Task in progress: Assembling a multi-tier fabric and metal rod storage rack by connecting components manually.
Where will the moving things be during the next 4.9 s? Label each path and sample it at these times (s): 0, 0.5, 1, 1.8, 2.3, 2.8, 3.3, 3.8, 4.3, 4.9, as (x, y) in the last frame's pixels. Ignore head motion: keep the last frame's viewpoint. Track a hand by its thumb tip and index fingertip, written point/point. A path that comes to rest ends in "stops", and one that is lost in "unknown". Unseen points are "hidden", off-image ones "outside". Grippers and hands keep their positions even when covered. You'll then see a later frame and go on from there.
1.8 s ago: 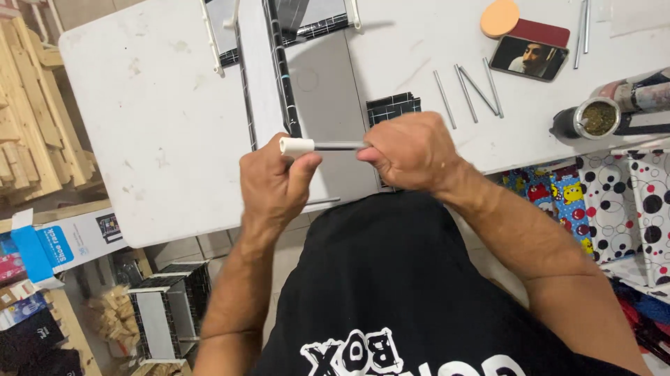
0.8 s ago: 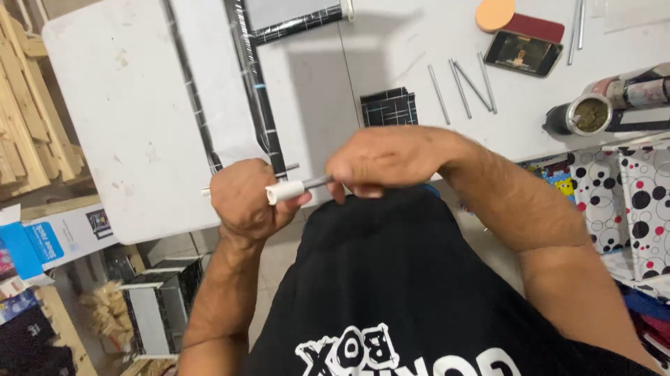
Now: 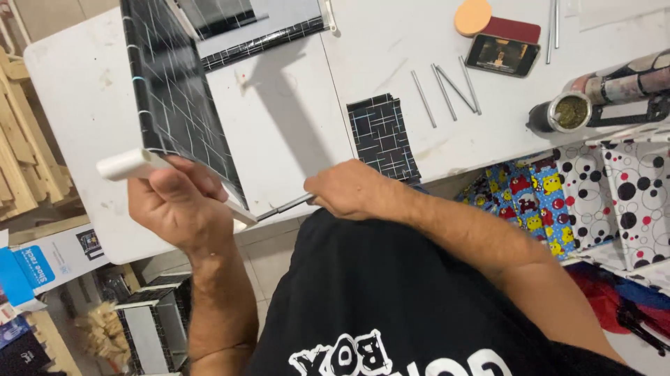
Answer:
white plastic side bar: (167, 172) (203, 111) (137, 101) (161, 76) (194, 75) (138, 125) (144, 156) (162, 147) (332, 197) (287, 184)
large black patterned fabric panel: (183, 104) (206, 70) (173, 80) (202, 49) (221, 35) (171, 51) (170, 72) (192, 76) (311, 93) (270, 131)
short metal rod: (298, 202) (326, 199) (311, 215) (381, 208) (402, 209) (427, 82) (441, 87) (432, 77) stops
short metal rod: (268, 214) (292, 195) (276, 197) (321, 188) (343, 183) (425, 108) (454, 82) (461, 81) stops
left hand: (152, 175)/(189, 168) (250, 198)/(235, 156) (218, 190)/(192, 149) (256, 192)/(230, 152) (292, 185)/(263, 149) (227, 191)/(187, 155) (235, 220)/(192, 189) (256, 224)/(243, 201) (278, 185)/(289, 187) (260, 48)/(225, 7)
right hand: (316, 199)/(322, 195) (317, 186)/(319, 184) (308, 190)/(314, 174) (357, 186)/(348, 174) (375, 181)/(372, 167) (424, 97)/(418, 102) (455, 97)/(458, 93) (416, 92)/(417, 80) (351, 103)/(366, 92) (289, 185)/(299, 179)

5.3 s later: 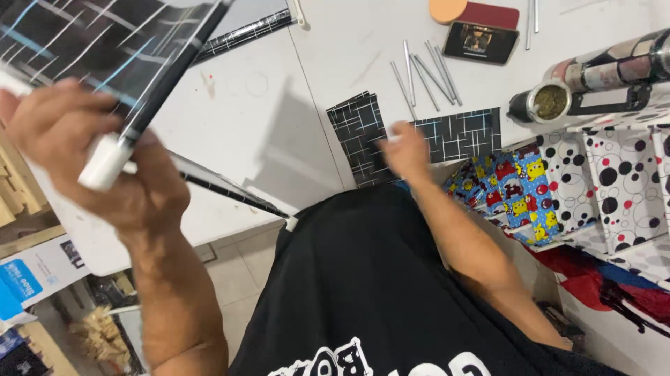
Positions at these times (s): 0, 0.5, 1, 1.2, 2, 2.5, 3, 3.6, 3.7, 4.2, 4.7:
white plastic side bar: (290, 222) (263, 198) (264, 221) (251, 237) (302, 297) (261, 221) (272, 308) (302, 288) (304, 289) (321, 292) (336, 283)
white plastic side bar: (99, 162) (71, 232) (67, 177) (57, 186) (192, 144) (286, 137) (177, 204) (228, 179) (228, 177) (243, 183) (312, 162)
large black patterned fabric panel: (220, 188) (190, 192) (216, 211) (207, 226) (286, 265) (265, 158) (165, 208) (219, 182) (221, 182) (233, 183) (302, 175)
small black patterned fabric panel: (452, 136) (448, 146) (363, 141) (353, 141) (356, 105) (356, 105) (356, 105) (356, 105) (356, 105) hidden hidden
small black patterned fabric panel: (105, 47) (84, 92) (126, 121) (116, 142) (271, 135) (335, 131) (359, 147) (361, 151) (361, 152) (360, 140) (403, 119)
short metal rod: (176, 71) (146, 109) (198, 160) (179, 189) (344, 190) (398, 182) (289, 198) (334, 182) (338, 181) (350, 182) (394, 200)
short metal rod: hidden hidden (56, 54) (49, 79) (237, 67) (305, 74) (180, 146) (238, 124) (239, 123) (251, 128) (326, 118)
left hand: (130, 125)/(121, 121) (106, 197)/(78, 198) (158, 224)/(131, 217) (150, 239)/(132, 230) (264, 202)/(262, 200) (349, 198)/(344, 191) (244, 237)/(249, 235) (285, 215)/(289, 214) (288, 214)/(292, 214) (298, 217)/(302, 218) (398, 239)/(358, 217)
right hand: (377, 142)/(387, 131) (411, 147)/(411, 155) (340, 116)/(341, 127) (357, 143)/(353, 135) (365, 160)/(365, 140) (355, 123)/(358, 131) (368, 136)/(378, 144) (376, 156)/(381, 157) (373, 152)/(378, 151) (373, 147)/(379, 152) (387, 208)/(399, 231)

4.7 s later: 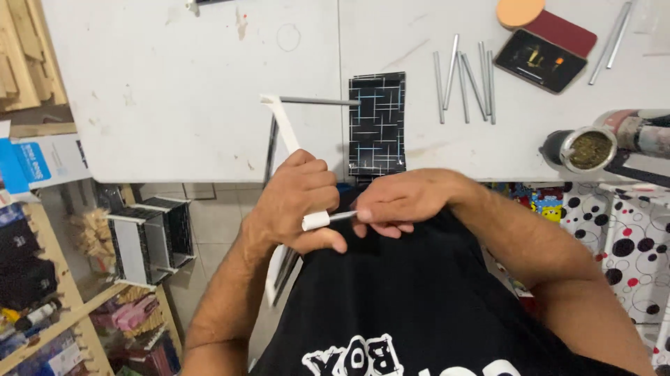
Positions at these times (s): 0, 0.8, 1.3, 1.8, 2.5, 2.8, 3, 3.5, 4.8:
white plastic side bar: (274, 274) (211, 214) (217, 220) hidden hidden hidden (263, 215) (235, 152) (167, 90)
white plastic side bar: (291, 144) (296, 121) (274, 123) (172, 136) (213, 139) (243, 140) (336, 169) (314, 208) (174, 252)
large black patterned fabric panel: (276, 155) (252, 146) (247, 150) (268, 249) (287, 252) (294, 213) (301, 176) (280, 210) (204, 198)
short metal rod: (349, 215) (368, 224) (357, 207) (432, 110) (456, 68) (465, 68) (465, 68) hidden hidden
short metal rod: (319, 101) (335, 58) (310, 68) (219, 76) (262, 73) (296, 68) (355, 98) (347, 124) (433, 88)
left hand: (351, 252)/(323, 215) (372, 247)/(337, 222) (349, 214)/(313, 202) (242, 211)/(227, 212) (285, 226)/(259, 221) (304, 242)/(278, 229) (377, 288)/(347, 262) (341, 139)/(339, 119) (80, 194)/(129, 189)
right hand: (359, 215)/(366, 240) (356, 226)/(376, 232) (357, 206)/(373, 205) (424, 125)/(427, 110) (446, 104)/(456, 103) (410, 81)/(425, 75) (369, 101)/(359, 97) (351, 122)/(357, 140) (427, 105)/(425, 104)

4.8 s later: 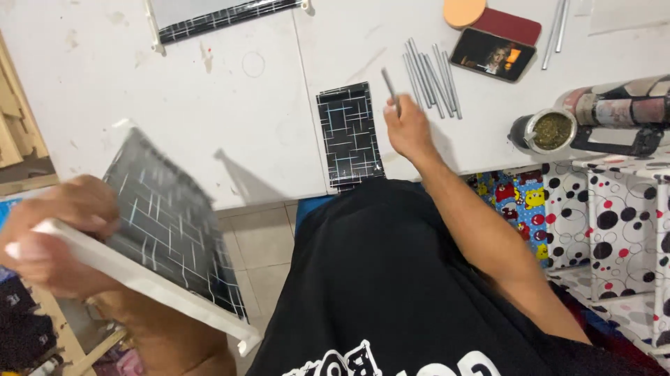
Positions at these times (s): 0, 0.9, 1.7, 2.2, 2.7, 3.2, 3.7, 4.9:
white plastic side bar: (124, 126) (115, 104) (61, 167) (168, 252) (187, 218) (159, 212) (243, 231) (157, 250)
white plastic side bar: (147, 282) (192, 261) (298, 182) (328, 197) (336, 228) (344, 232) (257, 167) (314, 198)
large black patterned fabric panel: (173, 225) (194, 207) (150, 180) (211, 235) (227, 215) (217, 212) (260, 200) (208, 245)
short metal rod: (392, 92) (391, 97) (417, 84) stops
left hand: (42, 236)/(95, 225) (133, 232)/(163, 218) (268, 182)/(262, 162) (322, 193)/(314, 197) (335, 219)/(333, 217) (344, 229)/(335, 224) (198, 162)/(211, 153) (315, 221)/(312, 222)
right hand: (389, 108)/(389, 108) (389, 135)/(394, 119) (340, 158)/(327, 124) (305, 223)/(303, 179) (317, 251)/(314, 222) (319, 255)/(333, 225) (342, 232)/(319, 171) (313, 244)/(293, 212)

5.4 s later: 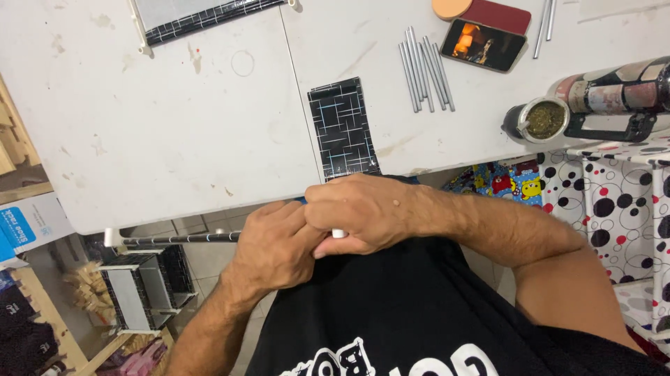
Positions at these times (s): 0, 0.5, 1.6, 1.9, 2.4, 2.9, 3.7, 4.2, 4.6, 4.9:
white plastic side bar: (112, 238) (134, 299) (158, 252) (148, 230) (147, 196) (146, 174) (75, 232) (143, 302) (179, 338) (141, 299)
white plastic side bar: (337, 232) (380, 74) hidden hidden hidden hidden hidden hidden outside outside
large black patterned fabric panel: (188, 239) (256, 215) (292, 198) (301, 186) (292, 179) (263, 136) (262, 142) (267, 131) (241, 101) (245, 118)
long metal rod: hidden hidden hidden hidden hidden hidden (187, 253) (220, 265) (237, 271) (242, 252)
long metal rod: hidden hidden hidden hidden hidden hidden (118, 172) (162, 226) (184, 253) (159, 203)
left hand: (318, 230)/(317, 232) (218, 216)/(218, 219) (267, 207)/(268, 198) (283, 188)/(286, 171) (267, 211)/(242, 158) (124, 216)/(170, 175) (110, 263)/(118, 260) unknown
right hand: (314, 252)/(319, 231) (419, 42)/(430, 48) (307, 183)/(293, 150) (309, 225)/(305, 189) (343, 160)/(324, 167) (369, 115)/(363, 100) (340, 95)/(341, 92) (277, 76)/(280, 61) (282, 163)/(263, 133) (291, 158)/(286, 142)

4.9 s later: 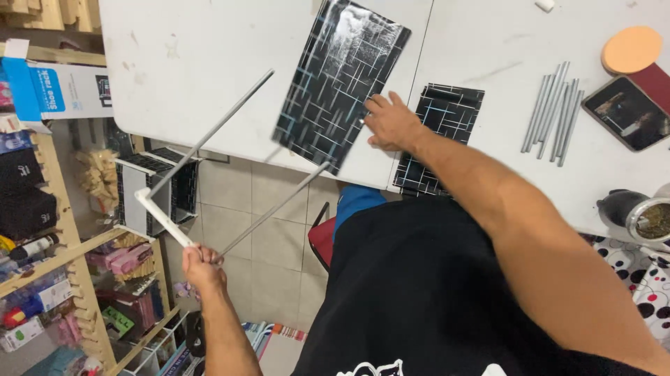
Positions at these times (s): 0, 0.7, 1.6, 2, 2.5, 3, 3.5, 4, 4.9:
white plastic side bar: (167, 222) (266, 85) (336, 30) outside outside outside outside (186, 44) (336, 101)
large black patterned fabric panel: (340, 84) (347, 98) stops
long metal rod: (274, 211) (407, 162) (438, 177) (425, 179) (421, 175) (423, 176) (416, 182) (536, 109) (560, 109)
long metal rod: (211, 133) (399, 29) (487, 20) (524, 15) outside outside outside outside (441, 144)
left hand: (188, 248)/(198, 246) (274, 132)/(286, 137) (325, 100)/(330, 111) (318, 84)/(319, 89) (302, 85)/(309, 99) (295, 83)/(304, 94) (298, 85)/(297, 95) (207, 106)/(220, 107) (309, 153)/(312, 161)
right hand: (368, 144)/(369, 123) (531, 126)/(476, 151) (498, 207)/(519, 213) (493, 212)/(492, 239) (488, 209)/(506, 215) (501, 216)/(512, 220) (482, 215)/(486, 231) (511, 179)/(510, 192) (511, 202)/(488, 217)

